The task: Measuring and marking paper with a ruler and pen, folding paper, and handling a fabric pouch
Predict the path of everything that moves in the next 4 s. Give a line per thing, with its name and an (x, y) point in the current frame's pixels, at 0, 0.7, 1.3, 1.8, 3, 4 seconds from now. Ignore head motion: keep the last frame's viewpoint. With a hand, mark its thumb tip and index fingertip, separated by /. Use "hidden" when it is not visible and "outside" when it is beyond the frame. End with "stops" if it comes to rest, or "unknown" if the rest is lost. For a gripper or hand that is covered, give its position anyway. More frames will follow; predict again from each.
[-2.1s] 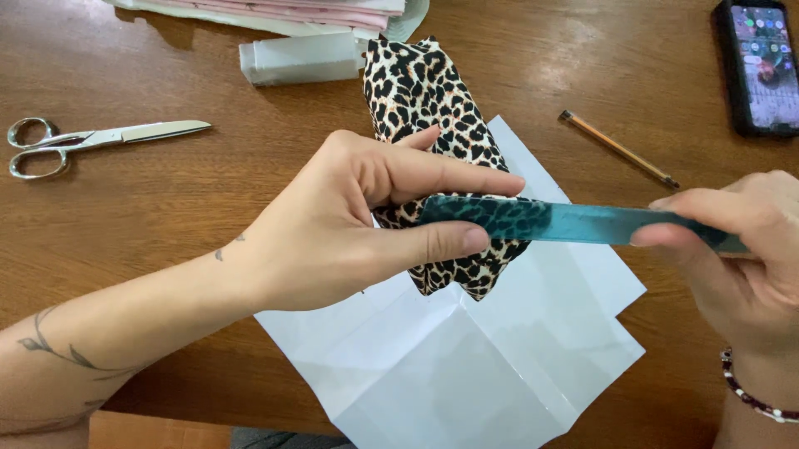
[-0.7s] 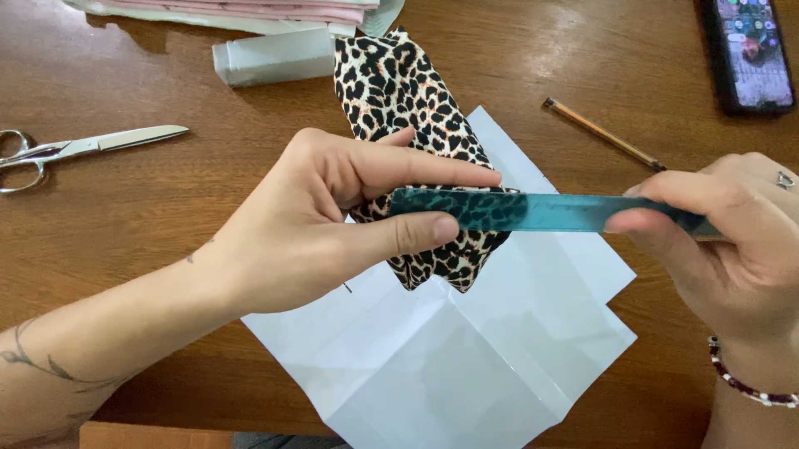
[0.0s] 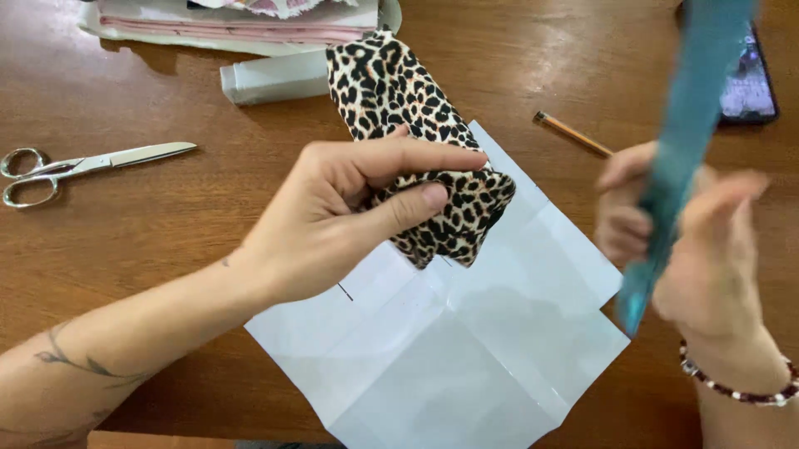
leopard-print fabric pouch: (415, 137) (452, 145) (490, 172) (509, 168) (453, 221) (477, 342)
translucent blue ruler: (687, 131) (623, 165) (657, 172) (701, 173) (639, 190) (776, 255)
left hand: (445, 194)/(478, 161) (486, 227)/(518, 185) (510, 273)/(431, 211) (462, 203)/(426, 139) (518, 321)/(507, 298) (507, 288)/(511, 260)
right hand: (759, 188)/(608, 193) (513, 255)/(591, 244) (508, 260)/(586, 252) (559, 236)/(660, 231) (505, 314)/(589, 290) (551, 284)/(671, 278)

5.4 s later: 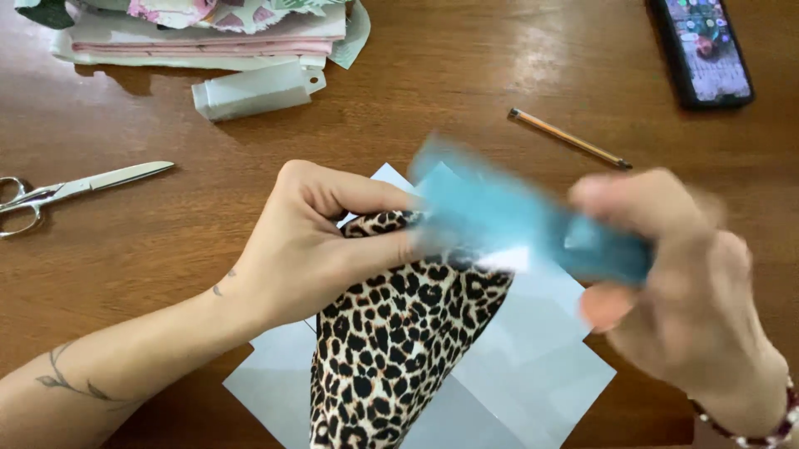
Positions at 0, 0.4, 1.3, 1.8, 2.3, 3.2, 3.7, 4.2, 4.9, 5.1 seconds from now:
leopard-print fabric pouch: (393, 324) (389, 321) (394, 317) (392, 318) (391, 316) (458, 135) (545, 64) stops
translucent blue ruler: (549, 231) (575, 242) (579, 238) (579, 236) (578, 236) (634, 95) (683, 90) (503, 309) (443, 322) (455, 311)
white paper pattern with notched corners: (431, 343) (431, 343) (431, 343) (431, 343) (431, 343) (431, 343) (431, 343) (350, 309) (323, 282) (327, 278)
orange ballpoint pen: (571, 138) (571, 138) (571, 138) (571, 138) (571, 138) (571, 138) (588, 153) (567, 167) stops
left hand: (446, 240)/(455, 219) (433, 229)/(442, 197) (430, 235)/(448, 200) (430, 233)/(448, 198) (432, 233)/(450, 201) (494, 91)/(501, 59) (548, 149)/(580, 154) (397, 326)/(436, 270) (446, 324)/(436, 211) (457, 328)/(448, 205)
right hand: (604, 306)/(602, 191) (542, 263)/(527, 200) (559, 260)/(550, 196) (554, 256)/(549, 192) (553, 256)/(548, 191) (661, 147)/(642, 113) (695, 130)/(697, 108) (509, 263)/(488, 220) (454, 280)/(442, 225) (477, 252)/(471, 222)

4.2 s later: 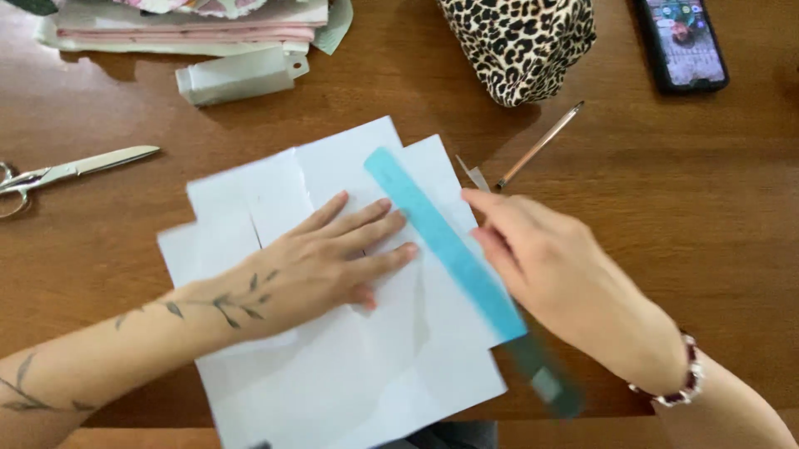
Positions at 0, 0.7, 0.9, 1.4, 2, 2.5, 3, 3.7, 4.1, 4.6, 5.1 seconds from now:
translucent blue ruler: (474, 281) (421, 298) (431, 286) (430, 260) (430, 260) (431, 257) (442, 253) (445, 251) stops
white paper pattern with notched corners: (331, 287) (301, 265) (299, 232) stops
orange ballpoint pen: (541, 146) (541, 146) (541, 146) (535, 138) (548, 132) (517, 159) (525, 169) (544, 163) (539, 164) (535, 168) (491, 239)
clear pen cap: (476, 176) (476, 176) (476, 176) (476, 176) (476, 176) (470, 175) (476, 165) (489, 159) (479, 156) (477, 147) (477, 147)
left hand: (377, 304)/(414, 248) (422, 299)/(413, 190) (433, 303)/(423, 183) (431, 282)/(423, 175) (429, 271)/(419, 170) (428, 261)/(416, 191) (419, 265)/(426, 220) (420, 268)/(428, 218) stops
right hand: (479, 236)/(460, 196) (431, 258)/(420, 205) (452, 229)/(446, 200) (536, 157)/(502, 136) (558, 147)/(562, 129) (486, 176)/(502, 151) (509, 170)/(506, 165) (526, 175)/(535, 166) (518, 175)/(529, 167) (513, 177)/(524, 169) (469, 277)/(448, 222)

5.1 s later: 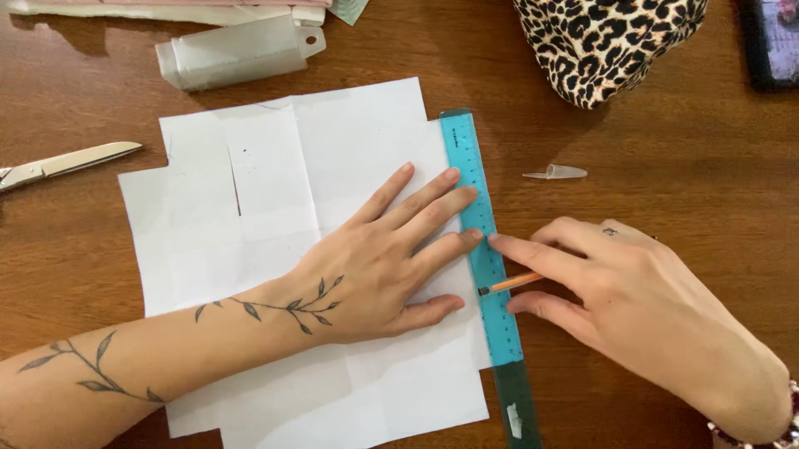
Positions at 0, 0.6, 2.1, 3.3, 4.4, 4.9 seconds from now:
translucent blue ruler: (492, 281) (492, 272) (461, 282) (454, 275) stops
orange ballpoint pen: (549, 272) (537, 267) (499, 247) (618, 294) (594, 281) (587, 283)
left hand: (465, 302)/(475, 234) (467, 298)/(475, 233) (462, 310)/(422, 249) (468, 329)/(422, 242) stops
right hand: (514, 310)/(492, 242) (519, 295)/(495, 237) (494, 233)/(471, 224) (571, 286)/(536, 235) (552, 282)/(528, 238) (545, 280)/(523, 237)

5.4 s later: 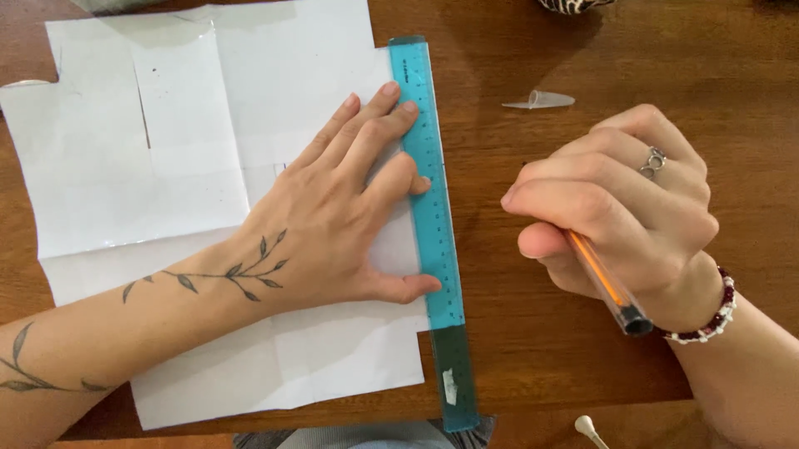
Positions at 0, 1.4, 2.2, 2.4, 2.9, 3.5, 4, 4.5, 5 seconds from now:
translucent blue ruler: (434, 227) (434, 227) (434, 227) (434, 227) (434, 227) (481, 229) (572, 279) (567, 294) (567, 294)
white paper pattern with notched corners: (246, 218) (246, 218) (246, 218) (246, 218) (246, 218) (243, 225) (275, 187) (293, 202) (261, 239)
orange ballpoint pen: (581, 247) (574, 240) (572, 239) (628, 221) (492, 221) (502, 191) (587, 179) (573, 141) (578, 142)
left hand: (445, 292)/(404, 192) (444, 292)/(405, 193) (445, 292)/(405, 193) (445, 291)/(405, 195) (443, 292)/(405, 192) (432, 251)/(406, 178) (310, 159)/(317, 23) (286, 197)/outside (280, 183)/outside
right hand: (534, 238)/(519, 199) (530, 224)/(517, 195) (527, 223)/(514, 192) (579, 220)/(532, 185) (476, 200)/(450, 193) (467, 209)/(492, 190) (571, 233)/(556, 181) (565, 159)/(565, 138) (461, 186)/(506, 56)

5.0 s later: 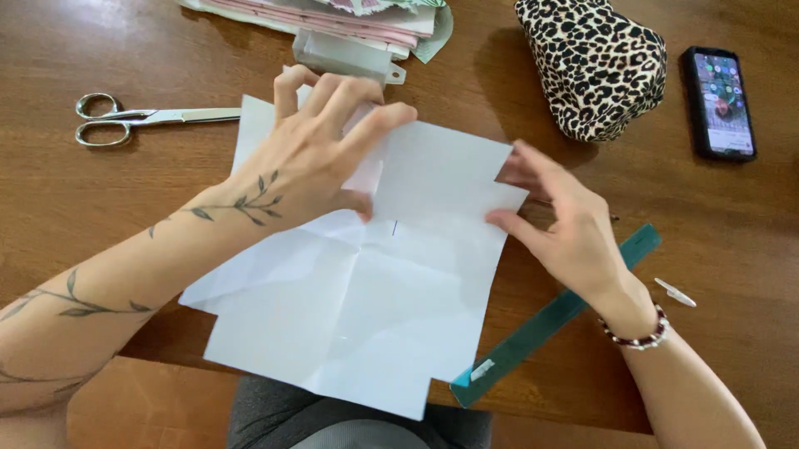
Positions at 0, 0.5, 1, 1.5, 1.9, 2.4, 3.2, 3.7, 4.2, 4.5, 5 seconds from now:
white paper pattern with notched corners: (360, 249) (369, 283) (377, 294) (380, 290) (383, 282) (384, 282) (381, 289) (364, 263) (349, 245) (347, 248) (346, 253)
left hand: (367, 216)/(403, 112) (319, 187)/(330, 191) (425, 336)/(460, 239) (433, 327)/(457, 235) (436, 326)/(456, 239) (438, 322)/(460, 239) (438, 320)/(462, 243) (424, 288)/(445, 211) (411, 265)/(428, 191) (408, 269)/(426, 193) (404, 272)/(423, 198)
right hand: (492, 217)/(517, 144) (506, 218)/(482, 217) (499, 225)/(492, 228) (527, 224)/(496, 218) (525, 234)/(508, 216) (526, 231)/(508, 217) (509, 227)/(500, 210) (476, 299)/(478, 258) (477, 352)/(473, 307) (437, 344)/(435, 307) (437, 329)/(414, 310)

